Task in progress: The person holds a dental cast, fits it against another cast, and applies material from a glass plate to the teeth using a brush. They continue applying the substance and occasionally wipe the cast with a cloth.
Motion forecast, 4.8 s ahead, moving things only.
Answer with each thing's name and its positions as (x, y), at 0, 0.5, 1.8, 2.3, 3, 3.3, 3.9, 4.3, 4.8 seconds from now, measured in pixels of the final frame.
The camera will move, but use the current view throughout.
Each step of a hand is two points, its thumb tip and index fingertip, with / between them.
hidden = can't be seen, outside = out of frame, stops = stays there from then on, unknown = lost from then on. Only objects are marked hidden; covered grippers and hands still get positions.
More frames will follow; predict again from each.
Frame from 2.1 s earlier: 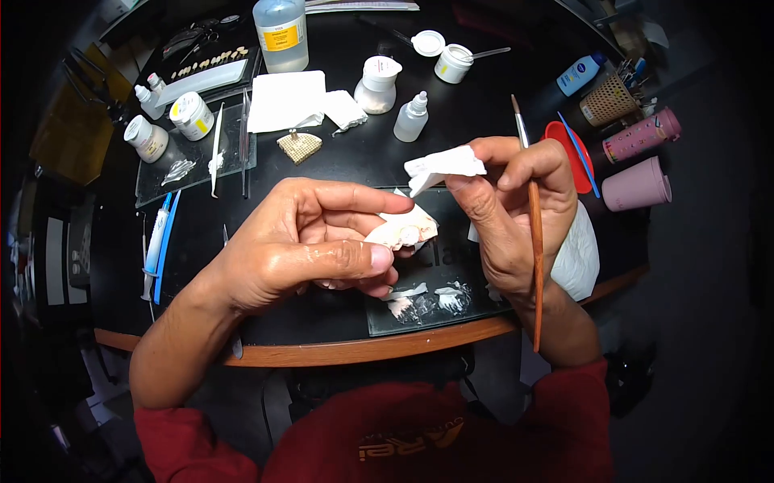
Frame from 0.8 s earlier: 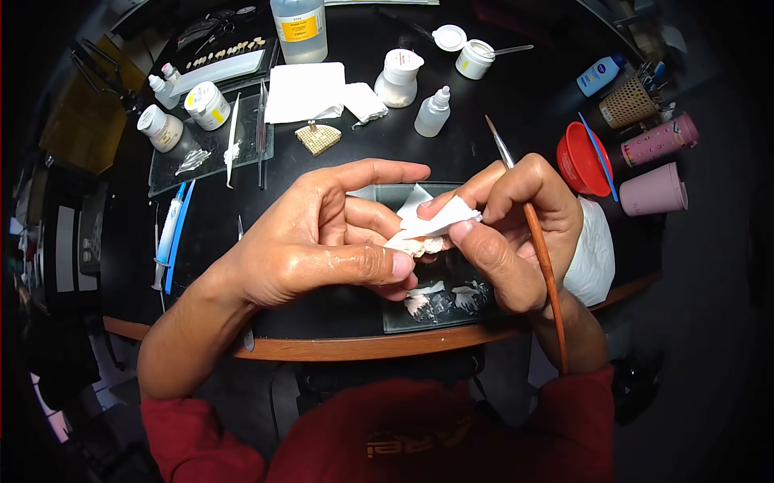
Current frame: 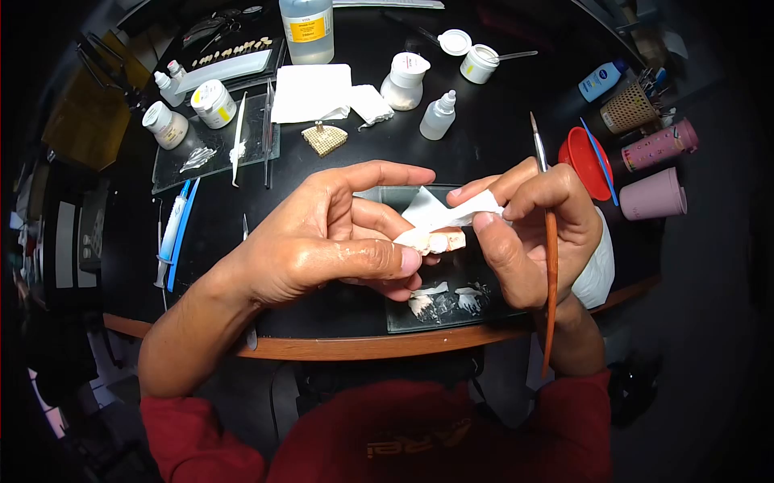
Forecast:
pale pink dental cast with crown: (431, 242) (415, 229) (410, 233) (416, 223) (417, 215) (411, 221) (404, 204) (410, 211) (412, 215)
small folded white tissue: (460, 213) (461, 220) (455, 231) (512, 190) (494, 210) stops
wooden-handled brush: (551, 242) (540, 272) (539, 270) (581, 268) (640, 265) (562, 305) (538, 282) (516, 272) (504, 282)
left hand: (409, 261)/(422, 180) (413, 269)/(422, 178) (413, 272)/(422, 176) (413, 275)/(427, 175) (416, 273)/(433, 182) (421, 274)/(430, 187) (415, 256)/(420, 169) (415, 262)/(424, 172) (411, 265)/(422, 175)
right hand: (483, 215)/(513, 212) (472, 233)/(500, 238) (464, 244)/(494, 253) (516, 203)/(551, 210) (628, 231)/(610, 206) (530, 294)/(536, 278) (491, 265)/(492, 238) (477, 253)/(486, 235) (472, 256)/(473, 245)

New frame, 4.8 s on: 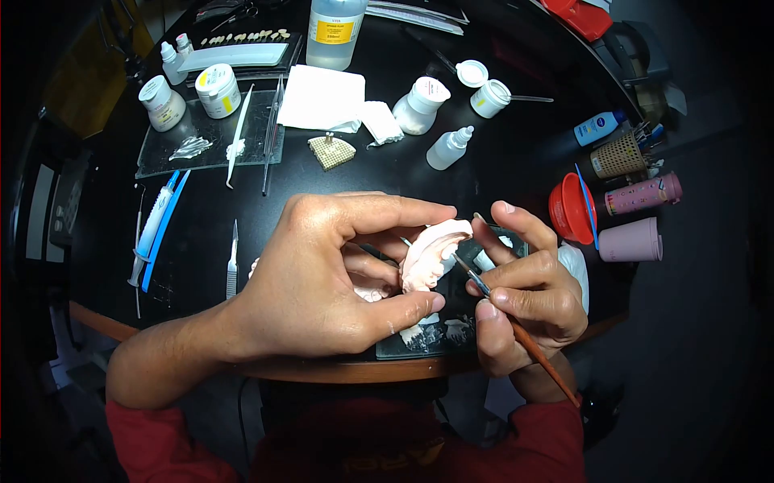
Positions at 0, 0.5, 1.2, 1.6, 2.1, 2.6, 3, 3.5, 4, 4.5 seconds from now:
wooden-handled brush: (514, 326) (510, 327) (507, 330) (518, 330) (524, 329) (519, 332) (514, 333) (511, 336) (534, 328) (528, 333)
left hand: (421, 301)/(442, 213) (421, 304)/(446, 218) (422, 305)/(446, 219) (424, 309)/(452, 223) (426, 309)/(452, 224) (427, 306)/(450, 218) (421, 311)/(446, 225) (423, 312)/(445, 226) (423, 292)/(449, 217) (432, 287)/(454, 224)
right hand: (484, 298)/(492, 291) (477, 297)/(486, 292) (472, 300)/(481, 294) (483, 299)/(493, 293) (488, 299)/(502, 296) (479, 301)/(495, 298) (476, 302)/(488, 296) (471, 304)/(481, 301) (489, 295)/(509, 291) (484, 298)/(499, 295)

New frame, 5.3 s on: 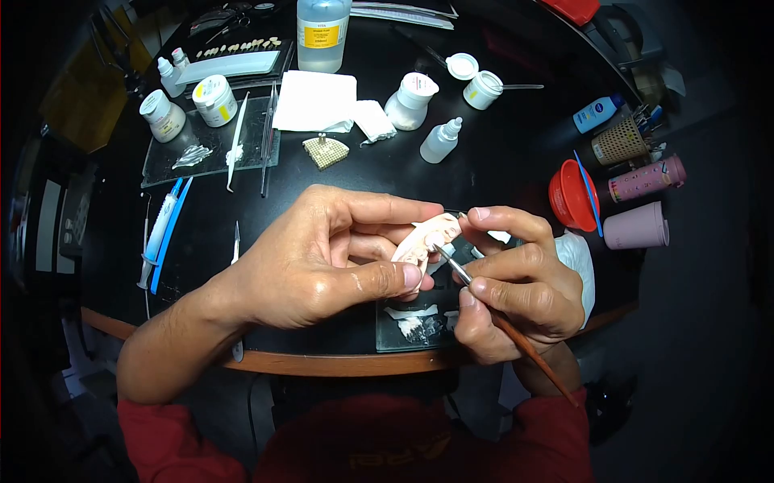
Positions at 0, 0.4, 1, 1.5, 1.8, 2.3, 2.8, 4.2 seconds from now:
left hand: (419, 277)/(437, 216) (418, 281)/(439, 218) (417, 281)/(440, 217) (419, 282)/(437, 217) (410, 291)/(437, 208) (414, 304)/(436, 218) (416, 303)/(434, 218) (410, 286)/(443, 208)

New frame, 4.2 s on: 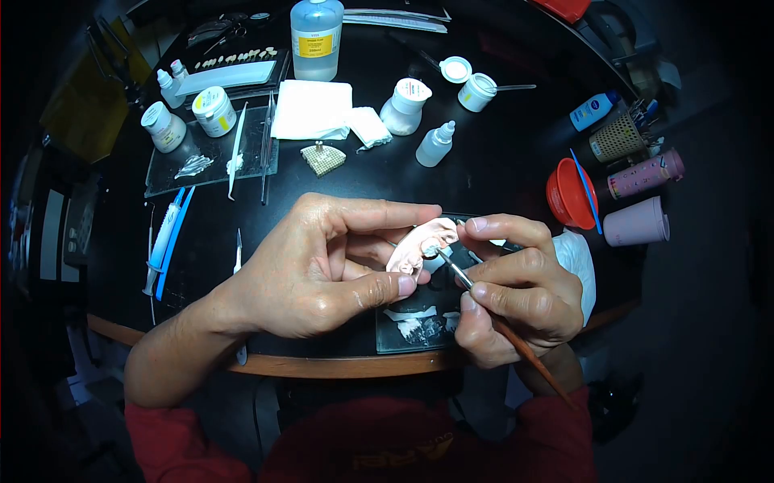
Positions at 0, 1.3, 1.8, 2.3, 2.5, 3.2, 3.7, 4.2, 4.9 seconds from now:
pale pink dental cast with crown: (417, 245) (417, 246) (414, 253) (415, 254) (414, 254) (397, 229) (413, 224) (416, 231) (418, 235)
wooden-handled brush: (504, 327) (503, 327) (513, 330) (510, 329) (510, 329) (590, 303) (539, 378) (514, 381) (509, 376)
left hand: (405, 287)/(436, 211) (406, 291)/(434, 212) (412, 304)/(434, 220) (417, 310)/(436, 223) (417, 308)/(436, 222) (411, 267)/(412, 184) (414, 268)/(420, 189) (424, 275)/(422, 184) (429, 281)/(421, 190)
right hand: (464, 290)/(473, 289) (463, 293)/(474, 292) (472, 299)/(483, 295) (459, 303)/(478, 297) (462, 302)/(477, 297) (572, 269)/(580, 263) (514, 347)/(522, 346) (488, 353)/(494, 356) (482, 348)/(490, 355)

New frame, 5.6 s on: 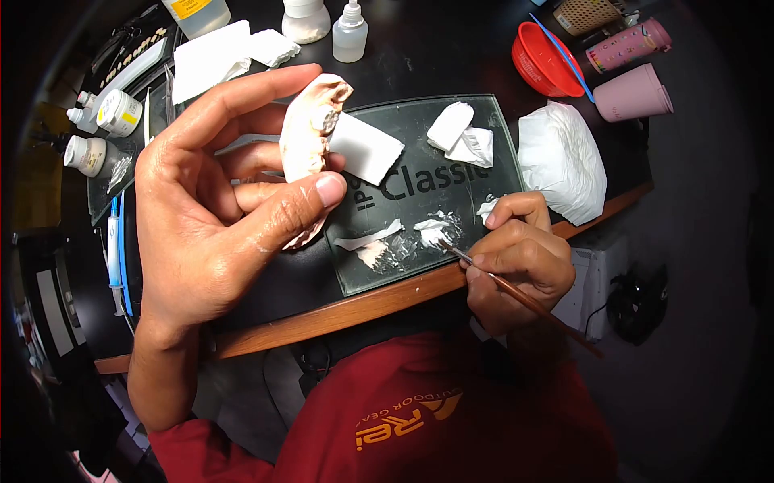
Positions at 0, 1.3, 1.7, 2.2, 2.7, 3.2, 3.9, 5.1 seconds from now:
pale pink dental cast with crown: (310, 126) (185, 60) (198, 63) (196, 70) (198, 69) (102, 55) (125, 49) (144, 51)
wooden-handled brush: (520, 296) (544, 257) (516, 297) (516, 297) (528, 307) (407, 73) (579, 66) hidden
small clear dropper bottle: (350, 34) (477, 215) (491, 270) (493, 268) (502, 265) (391, 47) (371, 54) (371, 54)
blue plastic spatula: (564, 57) (564, 57) (564, 57) (564, 57) (564, 57) (564, 57) (563, 53) (609, 176)
left hand: (337, 181)/(306, 70) (193, 92)/(192, 24) (209, 104)/(201, 25) (212, 112)/(199, 28) (211, 108)/(204, 26) (96, 83)/(109, 29) (129, 79)/(131, 20) (145, 87)/(154, 15)
right hand: (475, 264)/(483, 270) (475, 236)/(487, 175) (494, 287)/(500, 251) (493, 282)/(500, 248) (497, 282)/(510, 243) (391, 74)/(402, 38) (573, 55)/(600, 68) (622, 180)/(641, 199)

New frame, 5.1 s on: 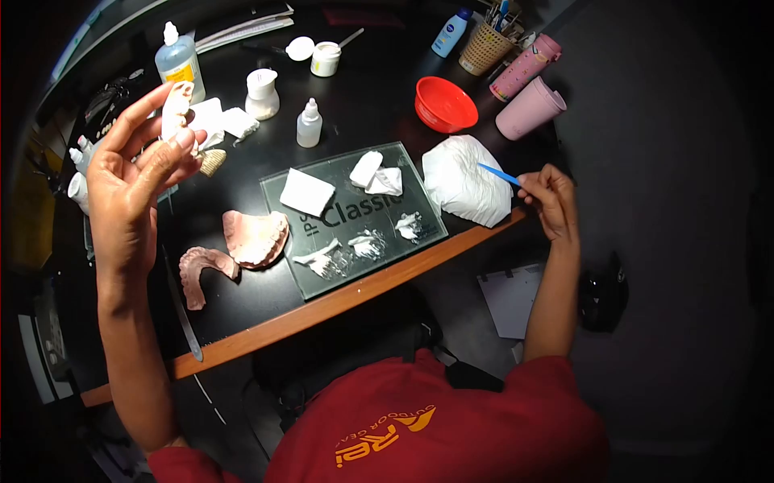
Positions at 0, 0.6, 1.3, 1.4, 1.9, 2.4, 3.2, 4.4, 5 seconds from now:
pale pink dental cast with crown: (177, 114) (183, 114) (191, 117) stops
wooden-handled brush: hidden (502, 311) (449, 323) (450, 322) (449, 322) (452, 323) (451, 323) (451, 322) (457, 324)
blue plastic spatula: (510, 180) (467, 251) (403, 284) (406, 279) (406, 280) (408, 275) (408, 275) (407, 274) (414, 276)
left hand: (185, 136)/(177, 88) (186, 137)/(177, 98) (195, 143)/(185, 103) unknown
right hand: (522, 179)/(543, 189) (475, 260)/(502, 275) (407, 294)/(437, 307) (409, 289)/(438, 304) (409, 290)/(439, 305) (413, 290)/(443, 305) (412, 290)/(441, 306) (412, 288)/(443, 307) (419, 288)/(448, 304)

